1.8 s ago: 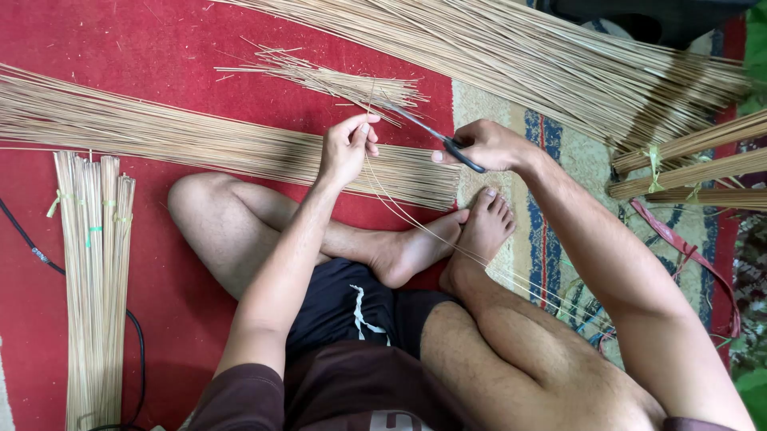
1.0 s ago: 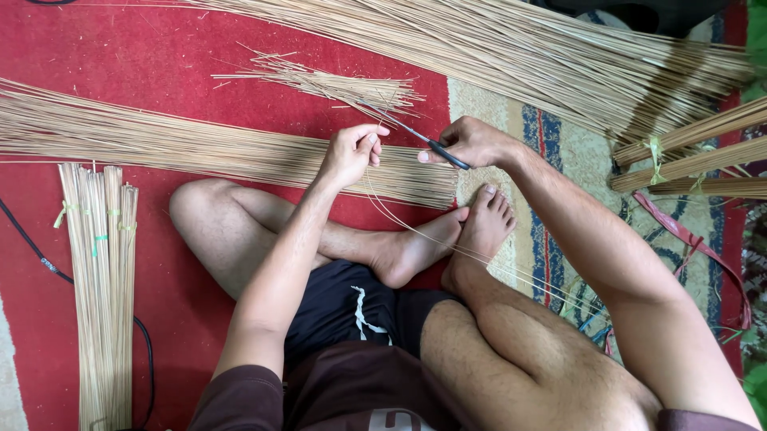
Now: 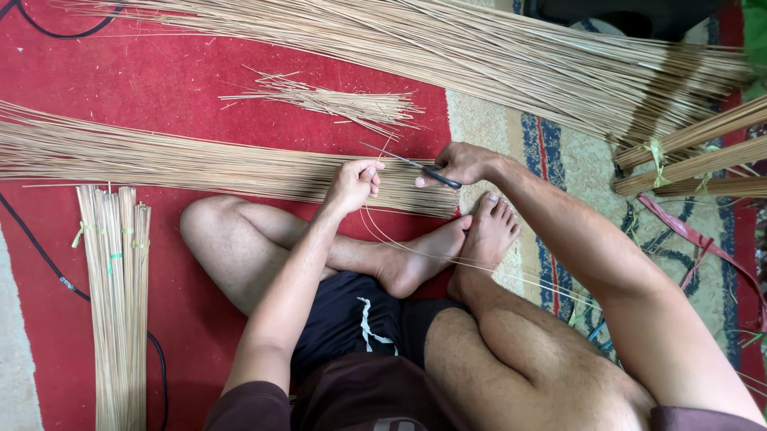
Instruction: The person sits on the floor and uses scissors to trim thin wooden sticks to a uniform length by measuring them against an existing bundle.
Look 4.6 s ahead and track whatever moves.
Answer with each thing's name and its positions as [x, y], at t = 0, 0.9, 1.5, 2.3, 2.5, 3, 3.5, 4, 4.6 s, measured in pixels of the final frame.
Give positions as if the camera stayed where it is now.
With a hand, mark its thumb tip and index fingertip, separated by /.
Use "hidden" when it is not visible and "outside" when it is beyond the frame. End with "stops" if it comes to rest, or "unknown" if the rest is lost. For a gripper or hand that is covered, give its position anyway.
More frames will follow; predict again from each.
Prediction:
black-handled scissors: [423, 169] [456, 135] [476, 130] stops
pair of long thin sticks: [407, 249] [418, 233] [410, 161] [426, 161] [410, 155] [369, 139] [346, 150] [361, 145] [289, 154]
left hand: [371, 169]/[383, 167] [349, 149]/[361, 142] [313, 95]/[314, 83] [394, 133]/[411, 126] [331, 113]/[346, 102] [346, 123]/[362, 116] [411, 172]/[408, 169] [343, 148]/[336, 147] [357, 165]/[357, 168]
right hand: [425, 184]/[450, 184] [463, 161]/[474, 153] [426, 180]/[427, 194] [435, 170]/[437, 181] [444, 176]/[446, 184] [447, 173]/[445, 183] [424, 176]/[430, 185] [469, 161]/[476, 168] [471, 177]/[466, 179]

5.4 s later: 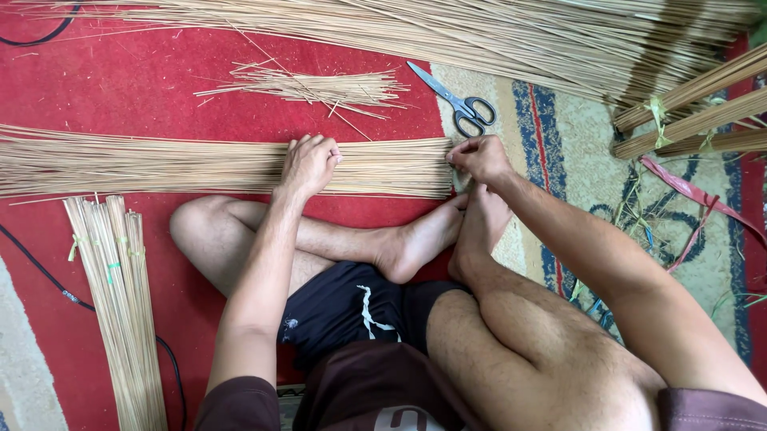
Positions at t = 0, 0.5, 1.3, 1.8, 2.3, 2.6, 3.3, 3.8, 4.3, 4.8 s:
black-handled scissors: [457, 104] [457, 104] [457, 104] [442, 102] [436, 84] [445, 81] stops
thin stick offcut: [302, 87] [302, 87] [302, 87] [302, 87] [296, 78] [295, 69] [330, 64] [323, 54] [338, 84] hidden
left hand: [334, 160]/[332, 159] [337, 159]/[333, 152] [351, 173]/[339, 144] [353, 174]/[341, 144] [367, 139]/[354, 120] [384, 122]/[364, 106] [345, 106]/[356, 64] [340, 112]/[356, 59] [330, 104]/[348, 88] [347, 93]/[354, 93]
right hand: [453, 159]/[452, 153] [457, 156]/[456, 152] [453, 167]/[454, 155] [462, 128]/[466, 118] [451, 104]/[458, 91] [449, 113]/[456, 94] [452, 112]/[455, 93] [460, 73]/[473, 51] [469, 79]/[478, 58] [468, 81]/[474, 57]

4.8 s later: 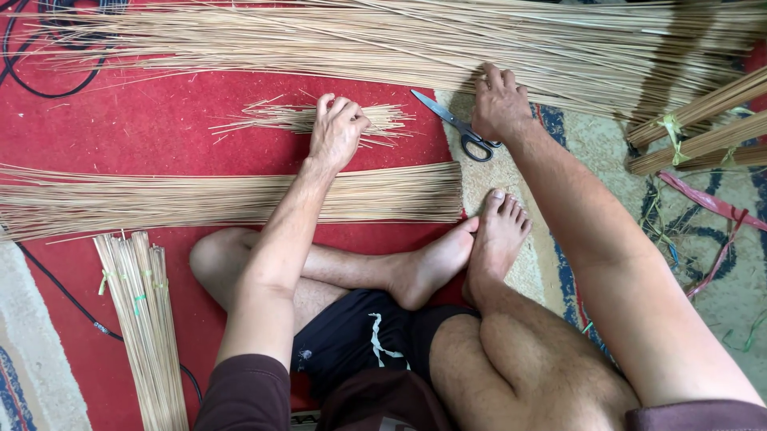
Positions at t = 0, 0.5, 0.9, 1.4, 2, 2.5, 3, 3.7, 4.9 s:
long thin wooden sticks: hidden hidden [448, 76] [427, 80] [340, 121] [278, 129] [282, 156] [277, 180] [294, 169]
left hand: [359, 127]/[365, 127] [366, 132]/[364, 125] [398, 123]/[401, 116] [400, 84]/[394, 64] [416, 122]/[412, 116] [340, 127]/[342, 124] [403, 147]/[402, 147] [373, 169]/[376, 171] [363, 170]/[361, 169]
right hand: [479, 109]/[485, 84] [502, 102]/[492, 85] [509, 82]/[496, 78] [513, 90]/[498, 88] [449, 118]/[447, 120] [505, 124]/[507, 120] [441, 147]/[443, 145] [467, 165]/[468, 161] [461, 171]/[462, 165]

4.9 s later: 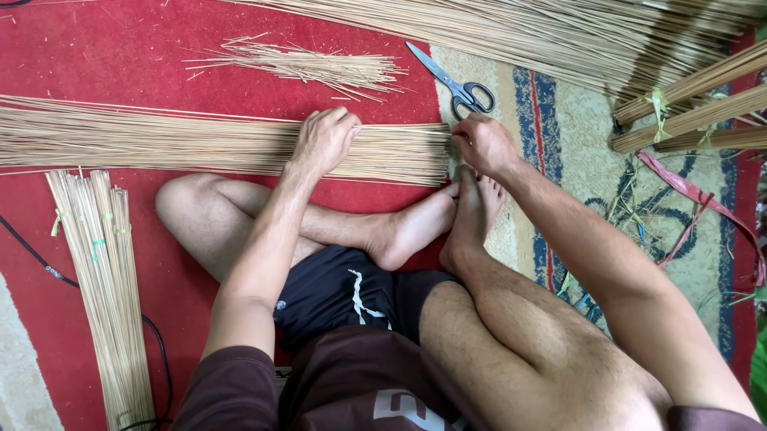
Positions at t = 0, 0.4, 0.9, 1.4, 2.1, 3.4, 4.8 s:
left hand: [355, 131]/[353, 129] [347, 134]/[345, 133] [350, 148]/[349, 144] [353, 149]/[351, 145] [359, 126]/[356, 130] [386, 108]/[386, 116] [417, 138]/[410, 138]
right hand: [457, 142]/[457, 136] [448, 139]/[448, 133] [443, 154]/[446, 146] [441, 158]/[447, 152] [461, 141]/[458, 139] [487, 80]/[499, 69] [442, 149]/[445, 156]

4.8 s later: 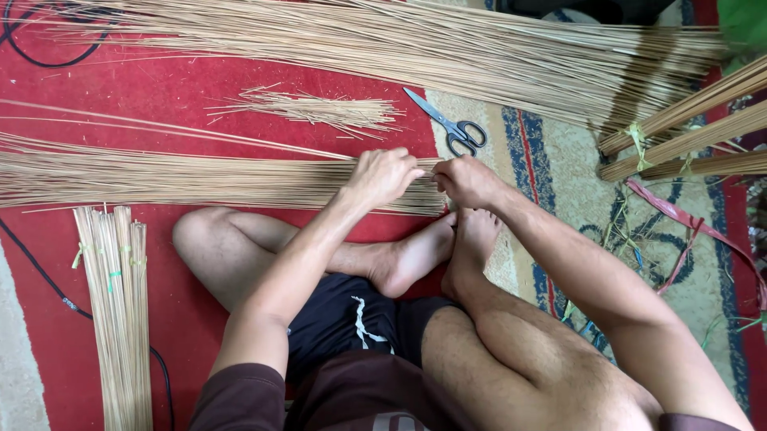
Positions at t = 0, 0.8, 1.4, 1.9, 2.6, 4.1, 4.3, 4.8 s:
long thin wooden sticks: [294, 148] [316, 126] [340, 133] [347, 142] [370, 153] [409, 179] [420, 186] [443, 200]
left hand: [415, 173]/[409, 173] [393, 161]/[387, 159] [424, 180]/[420, 179] [405, 173]/[403, 175] [364, 151]/[357, 151] [380, 163]/[377, 165] [398, 172]/[393, 170] [379, 144]/[355, 116]
right hand: [439, 183]/[443, 189] [453, 185]/[453, 189] [440, 191]/[435, 198] [439, 195]/[437, 197] [460, 194]/[457, 195] [437, 199]/[434, 204] [435, 199]/[430, 201] [431, 192]/[423, 190]

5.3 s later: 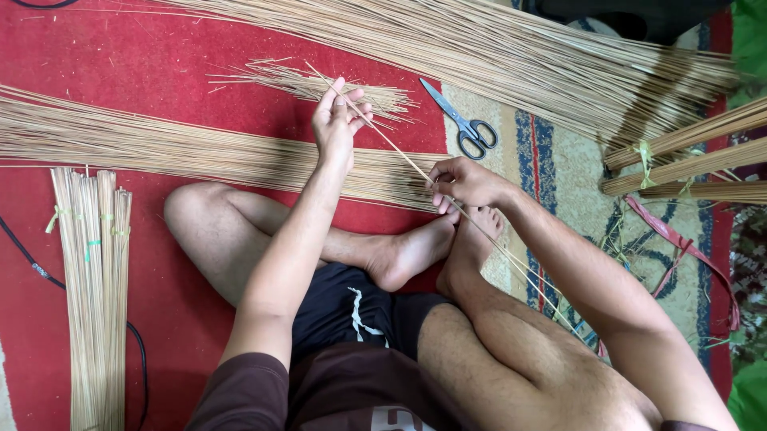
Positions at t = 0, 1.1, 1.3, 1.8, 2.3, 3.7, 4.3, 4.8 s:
black-handled scissors: [463, 123] [463, 123] [463, 123] [466, 124] [450, 117] [430, 118] [459, 122] [459, 122]
long thin wooden sticks: [441, 194] [431, 188] [424, 193] [433, 205] [442, 212] [441, 217] [454, 198] [431, 159]
left hand: [336, 100]/[338, 80] [345, 101]/[345, 85] [340, 104]/[341, 88] [349, 112]/[351, 96] [358, 119]/[364, 107] [377, 143]/[384, 130] [358, 102]/[361, 89] [389, 119]/[377, 111]
right hand: [438, 187]/[428, 187] [447, 188]/[433, 185] [475, 148]/[484, 141] [482, 152]/[490, 142] [444, 145]/[469, 137] [433, 138]/[458, 131] [424, 161]/[421, 173] [429, 153]/[421, 168]

